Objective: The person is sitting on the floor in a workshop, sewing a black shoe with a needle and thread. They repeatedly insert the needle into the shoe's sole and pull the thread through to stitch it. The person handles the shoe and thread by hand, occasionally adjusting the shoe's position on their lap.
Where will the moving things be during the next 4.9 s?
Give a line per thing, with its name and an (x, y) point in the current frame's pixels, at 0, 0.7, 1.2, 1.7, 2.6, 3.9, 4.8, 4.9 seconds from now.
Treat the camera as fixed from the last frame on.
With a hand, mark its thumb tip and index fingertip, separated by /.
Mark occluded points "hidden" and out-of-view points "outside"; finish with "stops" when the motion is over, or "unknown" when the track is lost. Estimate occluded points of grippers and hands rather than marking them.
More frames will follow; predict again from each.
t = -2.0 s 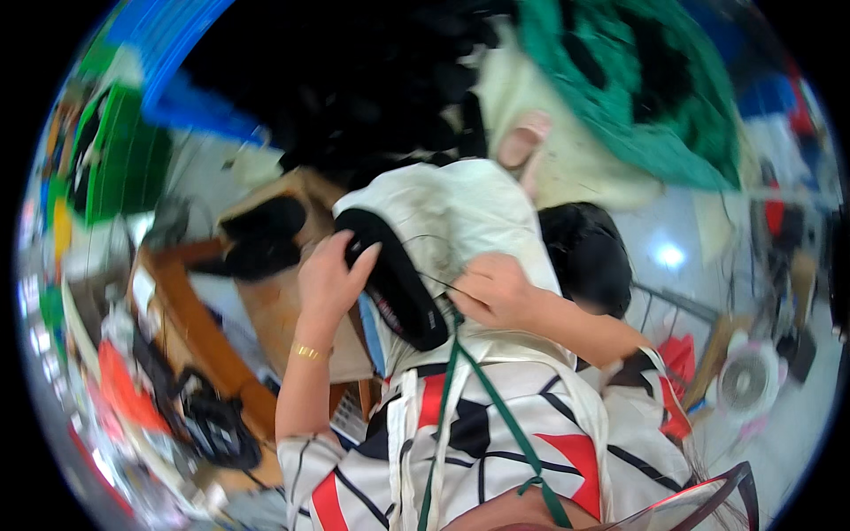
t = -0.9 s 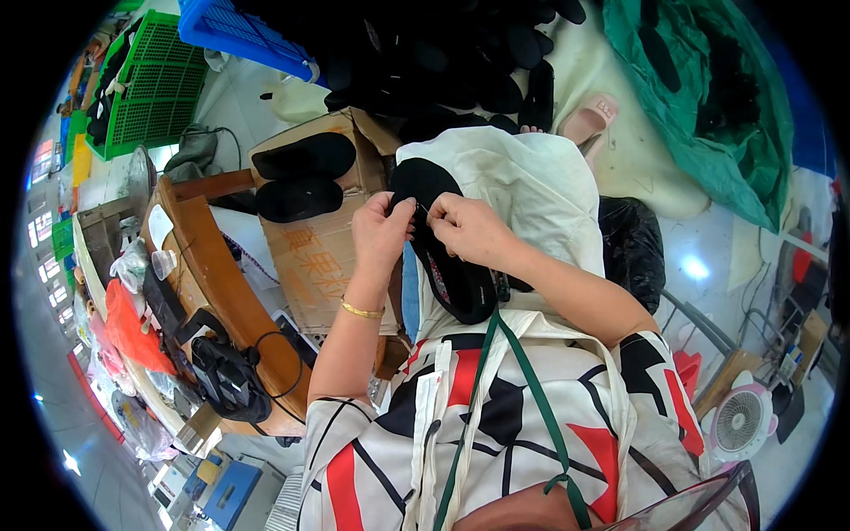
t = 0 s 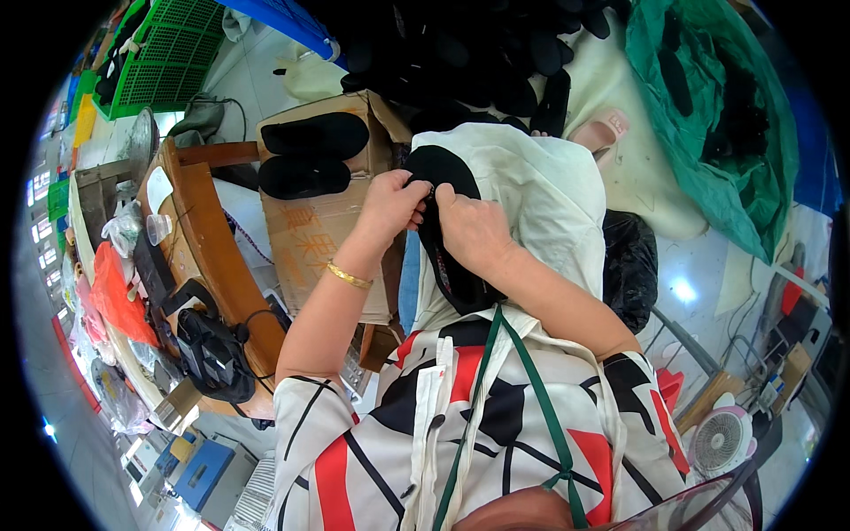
black cloth shoe: (446, 252) (453, 240) (454, 238) (459, 239) (455, 232) (454, 244) (467, 282) (472, 284)
needle with black thread: (434, 195) (440, 192) (443, 193) (439, 185) (574, 106) (447, 168) (513, 253) (507, 261)
left hand: (428, 183)/(424, 195) (427, 185)/(425, 195) (431, 183)/(427, 192) (429, 185)/(435, 189) (427, 176)/(429, 192) (429, 202)/(433, 179) (487, 229)/(501, 214) (497, 236)/(513, 220)
right hand: (450, 215)/(451, 204) (461, 207)/(460, 199) (458, 205)/(460, 199) (450, 184)/(449, 177) (610, 98)/(611, 102) (468, 155)/(463, 178) (523, 248)/(517, 268) (516, 264)/(511, 276)

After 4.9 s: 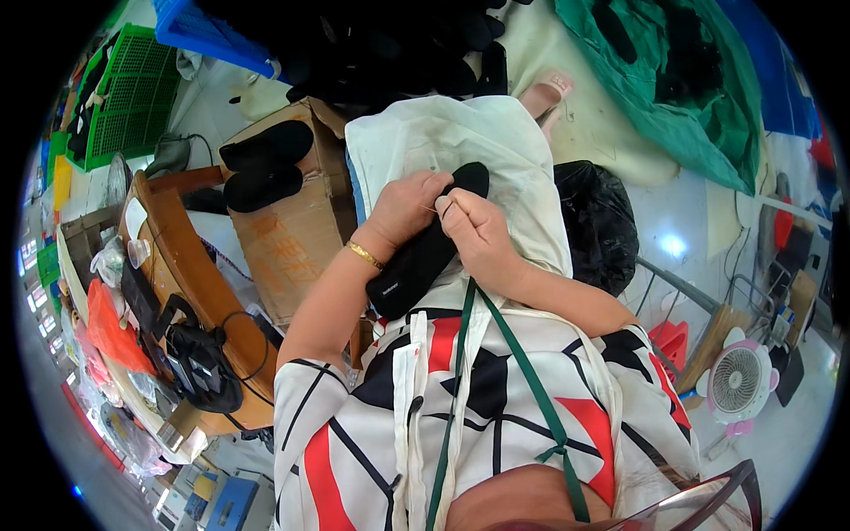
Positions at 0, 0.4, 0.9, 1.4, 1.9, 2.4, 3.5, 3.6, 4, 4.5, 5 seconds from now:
black cloth shoe: (422, 250) (428, 243) (431, 242) (422, 250) (425, 251) (429, 243) (426, 234) (429, 242) (435, 228) stops
needle with black thread: (436, 208) (485, 168) (538, 205) (441, 194) (435, 188) (613, 198) (643, 188) (671, 219) (511, 172) (479, 196) (446, 182)
left hand: (439, 198)/(449, 179) (446, 193)/(441, 186) (435, 190)/(436, 198) (434, 208)/(430, 213) (434, 197)/(433, 202) (418, 199)/(417, 210) (434, 199)/(426, 193) (437, 200)/(427, 196) (439, 183)/(435, 177) (457, 195)/(448, 207) (434, 196)/(430, 204)
right hand: (443, 208)/(444, 223) (483, 192)/(489, 188) (547, 219)/(546, 214) (457, 195)/(457, 194) (447, 181)/(448, 183) (631, 177)/(634, 186) (664, 181)/(664, 188) (688, 196)/(686, 204) (526, 183)/(524, 162) (470, 222)/(473, 216) (463, 188)/(458, 183)

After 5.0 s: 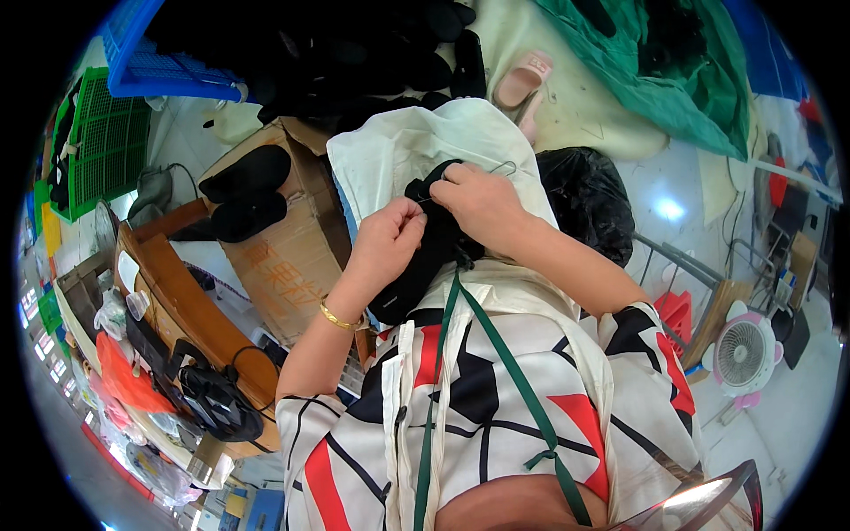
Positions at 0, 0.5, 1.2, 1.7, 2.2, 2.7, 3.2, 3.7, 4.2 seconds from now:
needle with black thread: (430, 198) (420, 200) (609, 146) (625, 173) (714, 154) (470, 182) (467, 194) (471, 167) (470, 145)
thread snips on green strap: (461, 255) (461, 255) (461, 255) (461, 255) (461, 255) (461, 255) (466, 256) (460, 214) (444, 193)
left hand: (420, 214)/(418, 221) (424, 202)/(426, 204) (424, 213)/(417, 218) (438, 196)/(433, 199) (445, 203)/(440, 202) (431, 188)/(426, 189) stops
right hand: (449, 201)/(443, 197) (427, 195)/(428, 195) (644, 130)/(643, 129) (729, 162)/(717, 166) (771, 132)/(768, 135) (492, 193)/(486, 186) (459, 267)/(482, 251) (464, 226)/(470, 207) (450, 200)/(459, 191)

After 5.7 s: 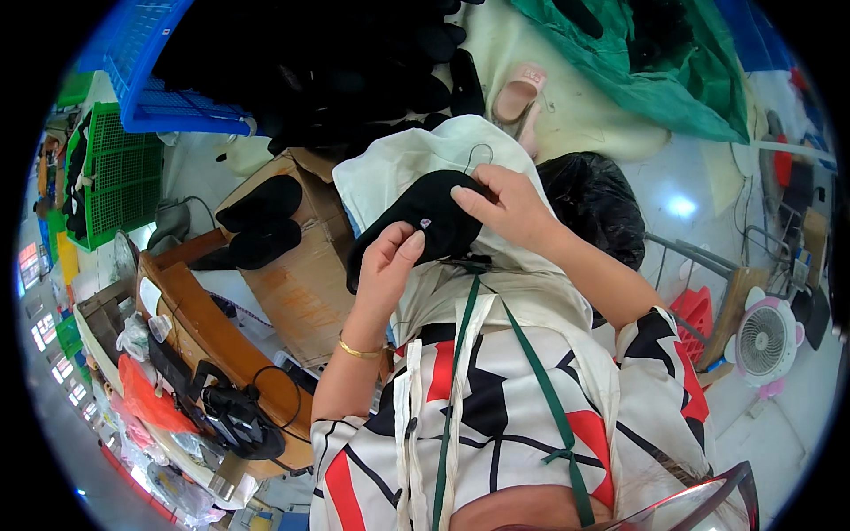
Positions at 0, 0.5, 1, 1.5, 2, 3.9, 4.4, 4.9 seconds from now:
black cloth shoe: (418, 223) (421, 230) (413, 228) (413, 214) (467, 154) hidden hidden hidden
needle with black thread: (478, 159) (467, 176) (473, 170) (471, 171) hidden hidden (558, 206) (508, 206)
left hand: (427, 242)/(420, 243) (429, 248)/(418, 243) (439, 239)/(422, 254) (380, 199)/(411, 214) (362, 214)/(391, 204) (360, 222)/(366, 229) (347, 232)/(340, 241) (460, 240)/(467, 240)
right hand: (460, 195)/(478, 196) (461, 210)/(482, 219) (454, 220)/(468, 205) (475, 182)/(482, 186) (534, 110)/(523, 122) (672, 155)/(668, 160) (579, 168)/(570, 172) (617, 168)/(599, 162)

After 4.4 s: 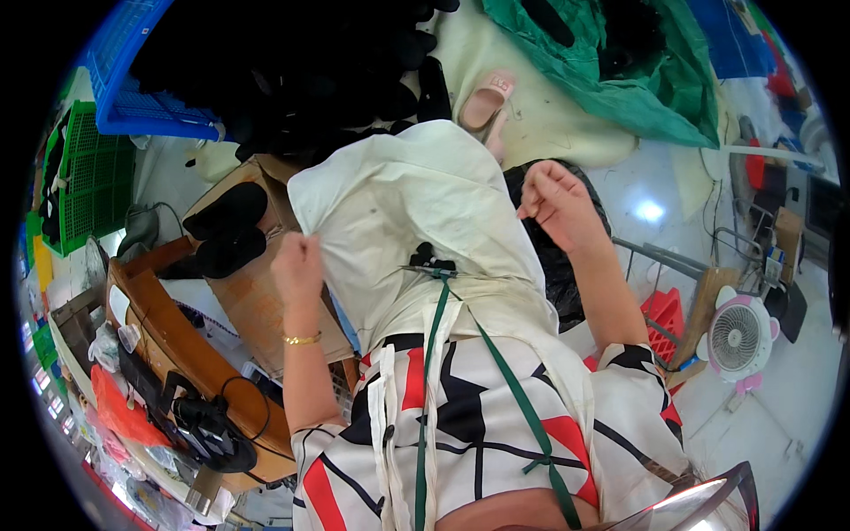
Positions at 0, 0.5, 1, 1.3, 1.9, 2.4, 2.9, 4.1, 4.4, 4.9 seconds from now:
needle with black thread: (521, 212) (469, 213) (442, 201) (440, 204) (425, 215) (404, 203) (446, 217) (489, 204) (481, 203) (469, 191)
black bow with silver center: (430, 258) (430, 258) (430, 258) (430, 258) (430, 258) (430, 258) (430, 258) (437, 262) (425, 256) (413, 227)
left hand: (311, 239)/(304, 249) (421, 247)/(428, 247) (378, 225)/(383, 235) (410, 222)/(419, 236) (399, 231)/(406, 233) (313, 229)/(316, 226) (437, 224)/(439, 219) (424, 248)/(416, 244) (416, 248)/(407, 243) (392, 221)/(387, 226)
right hand: (543, 175)/(534, 178) (579, 173)/(561, 168) (589, 150)/(585, 148) (430, 241)/(419, 222) (430, 221)/(431, 222) (482, 194)/(482, 198) (459, 208)/(455, 212) (630, 141)/(632, 138) (606, 128)/(607, 121) (526, 156)/(521, 150)

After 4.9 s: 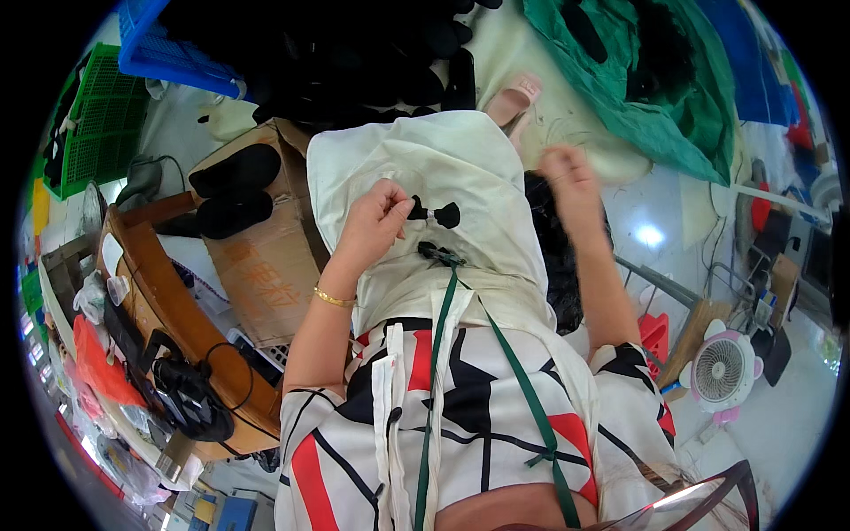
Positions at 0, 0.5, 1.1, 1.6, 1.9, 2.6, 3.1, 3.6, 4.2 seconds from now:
needle with black thread: (490, 186) (480, 169) (466, 176) (435, 183) (446, 194) (433, 250) (428, 261) (427, 256) (420, 228)
black bow with silver center: (432, 214) (423, 219) (412, 220) (412, 227) (411, 234) (416, 266) (417, 274) (429, 280) (409, 258)
left hand: (409, 205)/(403, 209) (391, 209)/(398, 212) (396, 217)/(398, 229) (403, 229)/(409, 228) (403, 245)/(404, 234) (409, 273)/(409, 254) (413, 279)/(411, 264) (420, 287)/(419, 273) (412, 265)/(408, 255)
right hand: (552, 161)/(547, 155) (430, 194)/(429, 199) (416, 224)/(418, 216) (418, 224)/(423, 218) (441, 206)/(436, 205) (447, 259)/(434, 255) (439, 267)/(426, 265) (434, 271)/(421, 254) (429, 271)/(419, 264)

